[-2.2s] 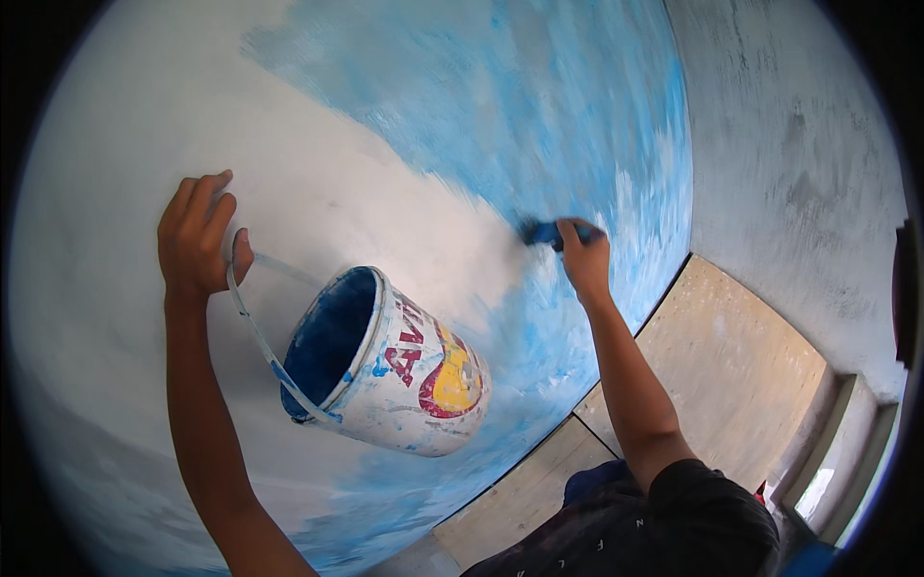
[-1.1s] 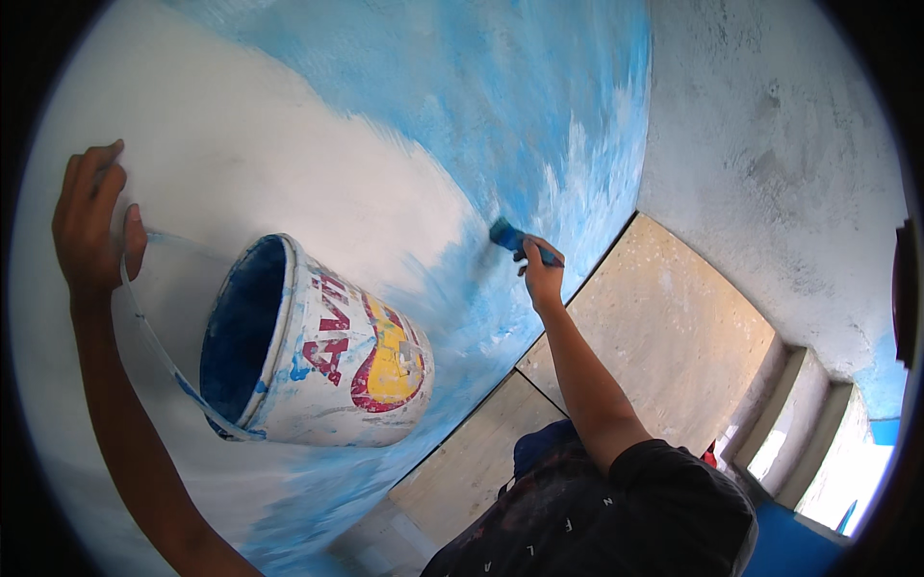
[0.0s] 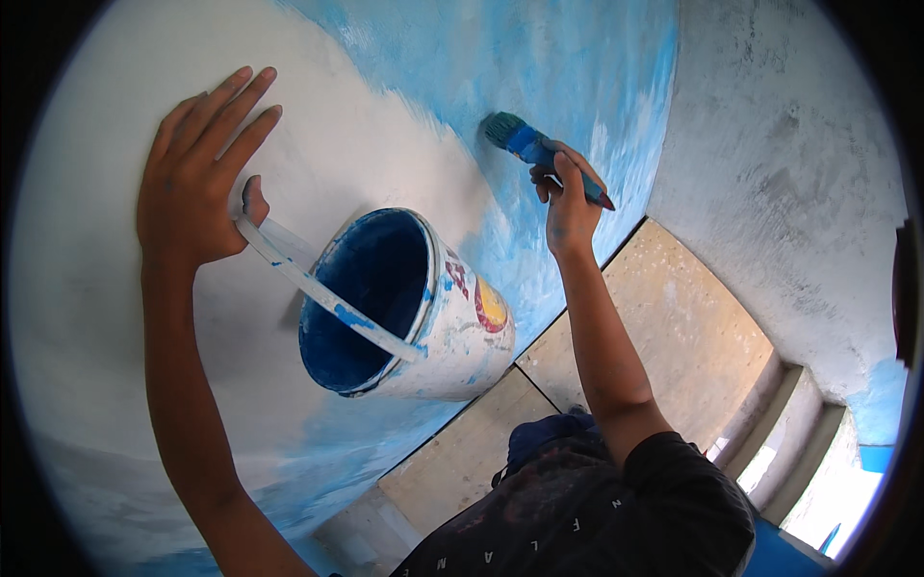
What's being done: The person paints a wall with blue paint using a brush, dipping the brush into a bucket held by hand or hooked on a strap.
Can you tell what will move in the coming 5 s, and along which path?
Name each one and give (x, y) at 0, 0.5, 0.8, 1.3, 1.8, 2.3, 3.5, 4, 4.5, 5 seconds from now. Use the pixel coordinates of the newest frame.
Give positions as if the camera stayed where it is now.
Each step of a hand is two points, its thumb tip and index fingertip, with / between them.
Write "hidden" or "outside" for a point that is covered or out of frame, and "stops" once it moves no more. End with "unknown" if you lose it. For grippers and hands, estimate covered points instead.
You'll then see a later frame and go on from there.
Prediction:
white paint bucket with handle: (404, 307) (386, 318) (410, 303) (408, 309) (398, 319) (396, 317) (568, 367) (531, 434) (538, 462) (516, 468)
blue paintbrush: (544, 156) (544, 173) (552, 226) (529, 209) (527, 186) (558, 287) (650, 465) (603, 463) (589, 485) (579, 459)
left hand: (236, 177)/(266, 115) (226, 171)/(261, 113) (233, 170)/(264, 113) (246, 166)/(257, 117) (239, 182)/(252, 140) (248, 182)/(251, 149) (602, 356)/(610, 329) (562, 430)/(585, 402) (549, 450)/(574, 432) (532, 458)/(567, 432)
right hand: (560, 154)/(546, 144) (554, 171)/(542, 164) (558, 223)/(549, 218) (536, 209)/(527, 203) (538, 182)/(521, 175) (556, 275)/(551, 283) (664, 461)/(667, 465) (616, 462)/(618, 470) (591, 488)/(607, 484) (568, 461)/(587, 452)

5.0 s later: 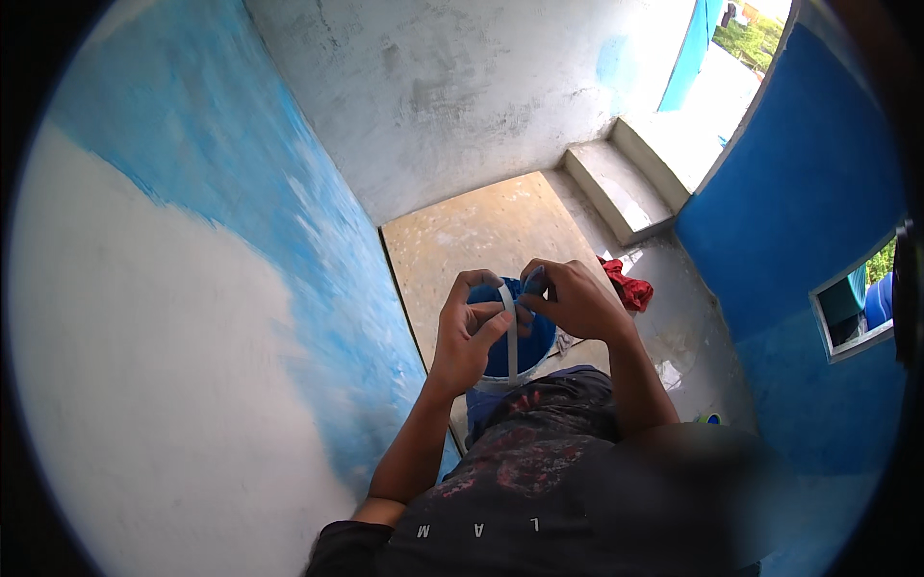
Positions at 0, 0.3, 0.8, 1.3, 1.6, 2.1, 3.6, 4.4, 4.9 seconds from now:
white paint bucket with handle: (517, 339) (512, 350) (494, 323) (469, 326) (467, 323) (468, 320) (507, 312) (398, 265) (301, 242)
blue paintbrush: (530, 288) (519, 290) (504, 292) (500, 276) (481, 281) (510, 272) (542, 271) (429, 195) (318, 141)
left hand: (508, 314)/(494, 281) (508, 313)/(495, 284) (485, 300)/(475, 277) (465, 293)/(456, 273) (443, 291)/(436, 274) (446, 285)/(447, 275) (480, 296)/(485, 292) (356, 251)/(331, 235) (80, 248)/(88, 168)
right hand: (528, 297)/(526, 281) (515, 321)/(513, 319) (505, 300)/(510, 303) (508, 284)/(505, 270) (496, 289)/(487, 272) (502, 278)/(508, 276) (534, 276)/(533, 267) (451, 168)/(444, 175) (329, 143)/(312, 137)

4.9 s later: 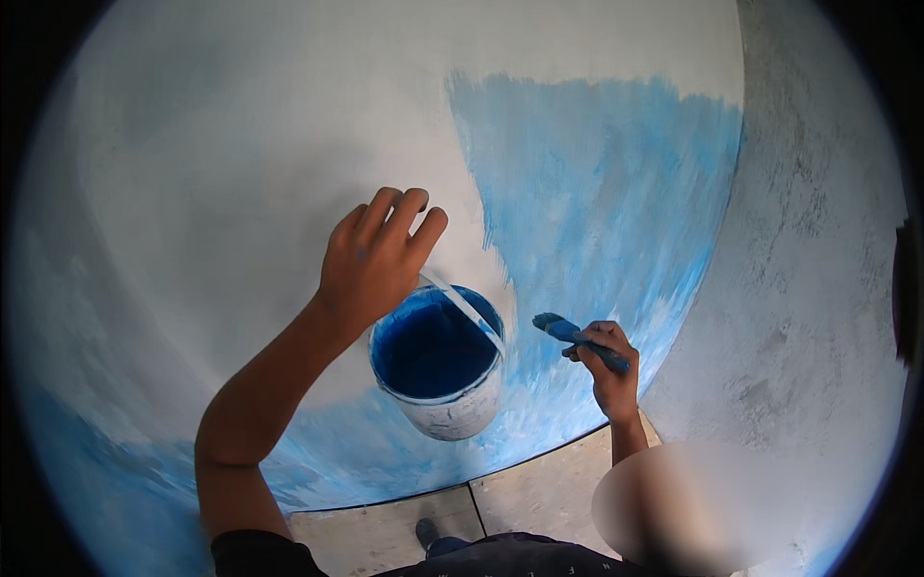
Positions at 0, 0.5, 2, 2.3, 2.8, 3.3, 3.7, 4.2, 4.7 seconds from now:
white paint bucket with handle: (439, 361) (401, 353) (410, 353) stops
blue paintbrush: (577, 339) (537, 165) (545, 313) (561, 241) (551, 355) (556, 307) (565, 288) (551, 369) (562, 337)
left hand: (398, 232)/(425, 213) (359, 207)/(386, 182) (382, 198)/(396, 186) (377, 196)/(391, 187) (379, 194)/(394, 181) (383, 194)/(399, 180) (387, 200)/(404, 182) (395, 199)/(412, 180) (399, 199)/(420, 178)
right hand: (580, 349)/(578, 334) (526, 175)/(525, 158) (548, 313)/(546, 315) (570, 239)/(564, 239) (560, 342)/(556, 343) (557, 314)/(558, 311) (576, 289)/(571, 288) (559, 355)/(558, 357) (569, 337)/(566, 340)

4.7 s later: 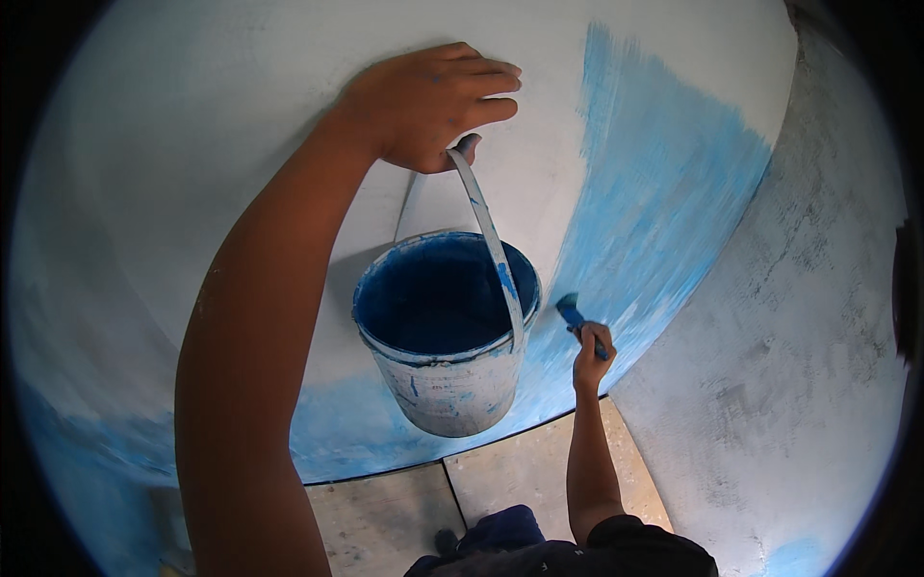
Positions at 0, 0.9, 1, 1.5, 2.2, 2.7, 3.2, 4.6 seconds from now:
white paint bucket with handle: (448, 332) (448, 329) (439, 329) (449, 328) (438, 327) (440, 321) (437, 320) (439, 313)
blue paintbrush: (580, 325) (545, 365) (563, 311) (565, 306) (634, 193) (594, 273) (532, 315) hidden
left hand: (455, 132)/(493, 111) (452, 131)/(482, 111) (445, 127)/(474, 108) (446, 123)/(475, 102) (456, 145)/(469, 115) (466, 152)/(480, 127) (455, 141)/(466, 121) (465, 138)/(467, 118)
right hand: (588, 325)/(584, 327) (551, 350)/(547, 352) (567, 304)/(561, 304) (569, 309)/(561, 308) (650, 200)/(636, 200) (607, 260)/(599, 262) (535, 319)/(528, 317) outside

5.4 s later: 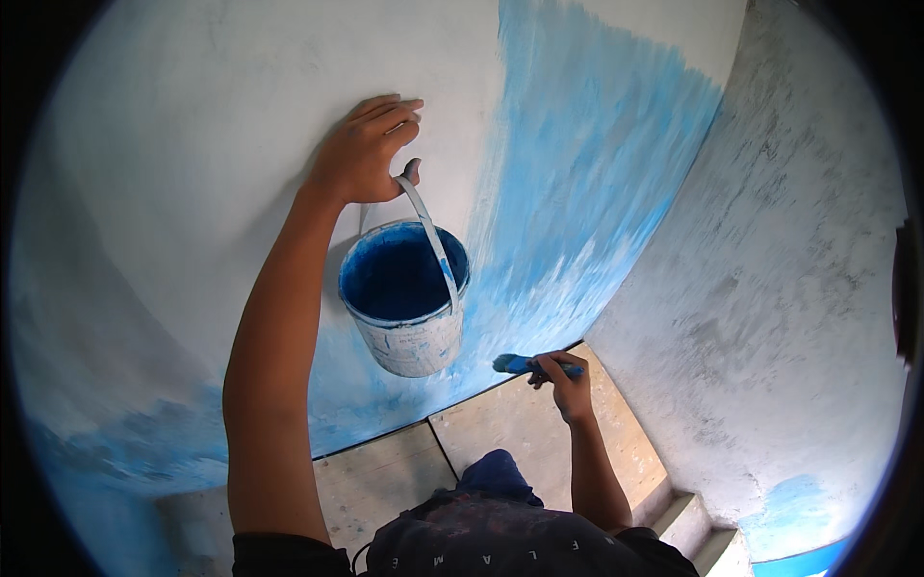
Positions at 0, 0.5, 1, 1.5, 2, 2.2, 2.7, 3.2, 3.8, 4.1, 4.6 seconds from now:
white paint bucket with handle: (406, 297) (426, 376) (435, 442) (444, 441) (430, 451) (432, 448) (439, 443) (436, 414) (382, 326) (398, 321) (396, 316)
blue paintbrush: (536, 366) (562, 387) (496, 419) (453, 443) (447, 446) (463, 428) (491, 423) (545, 308) (540, 33) (536, 68) (549, 65)
left hand: (409, 164)/(406, 145) (416, 327)/(412, 311) (438, 403)/(433, 394) (442, 411)/(445, 409) (428, 423)/(434, 418) (420, 423)/(426, 418) (430, 419)/(433, 413) (420, 366)/(430, 324) (344, 125)/(361, 75) (361, 105)/(380, 51) (377, 107)/(392, 62)
right hand: (542, 356)/(534, 360) (575, 378)/(564, 382) (502, 424)/(494, 406) (445, 448)/(443, 442) (447, 450)/(444, 445) (469, 425)/(465, 420) (509, 407)/(503, 408) (595, 313)/(579, 309) (557, 57)/(541, 22) (550, 95)/(534, 69) (566, 99)/(559, 70)

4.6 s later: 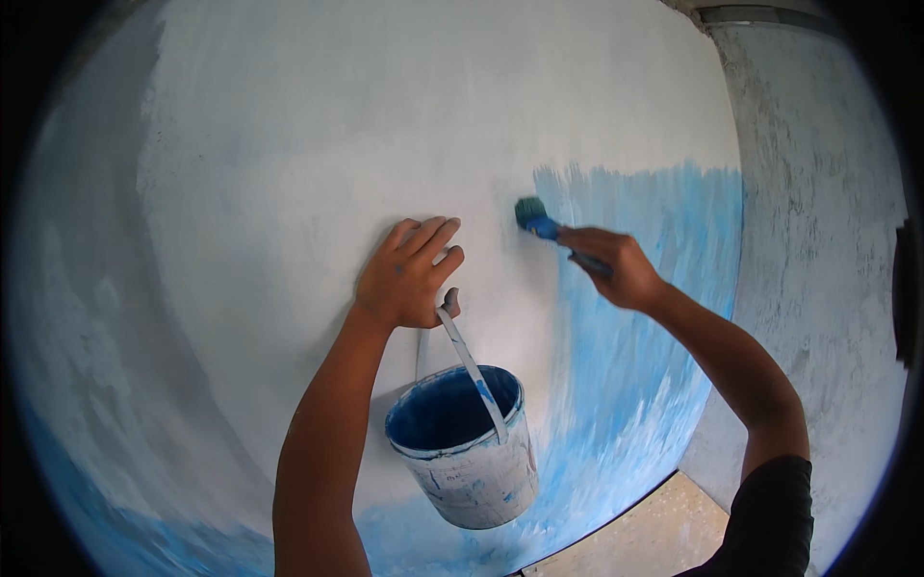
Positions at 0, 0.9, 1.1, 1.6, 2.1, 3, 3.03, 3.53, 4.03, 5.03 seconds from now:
blue paintbrush: (559, 235) (562, 288) (488, 373) hidden hidden hidden hidden (444, 379) (483, 320) (573, 175)
right hand: (578, 258)/(566, 237) (579, 288)/(567, 267) (495, 374)/(487, 363) (465, 429)/(459, 421) (450, 424)/(446, 413) (450, 387)/(449, 389) (449, 386)/(448, 388) (455, 387)/(441, 383) (439, 396)/(433, 391) (586, 185)/(584, 168)

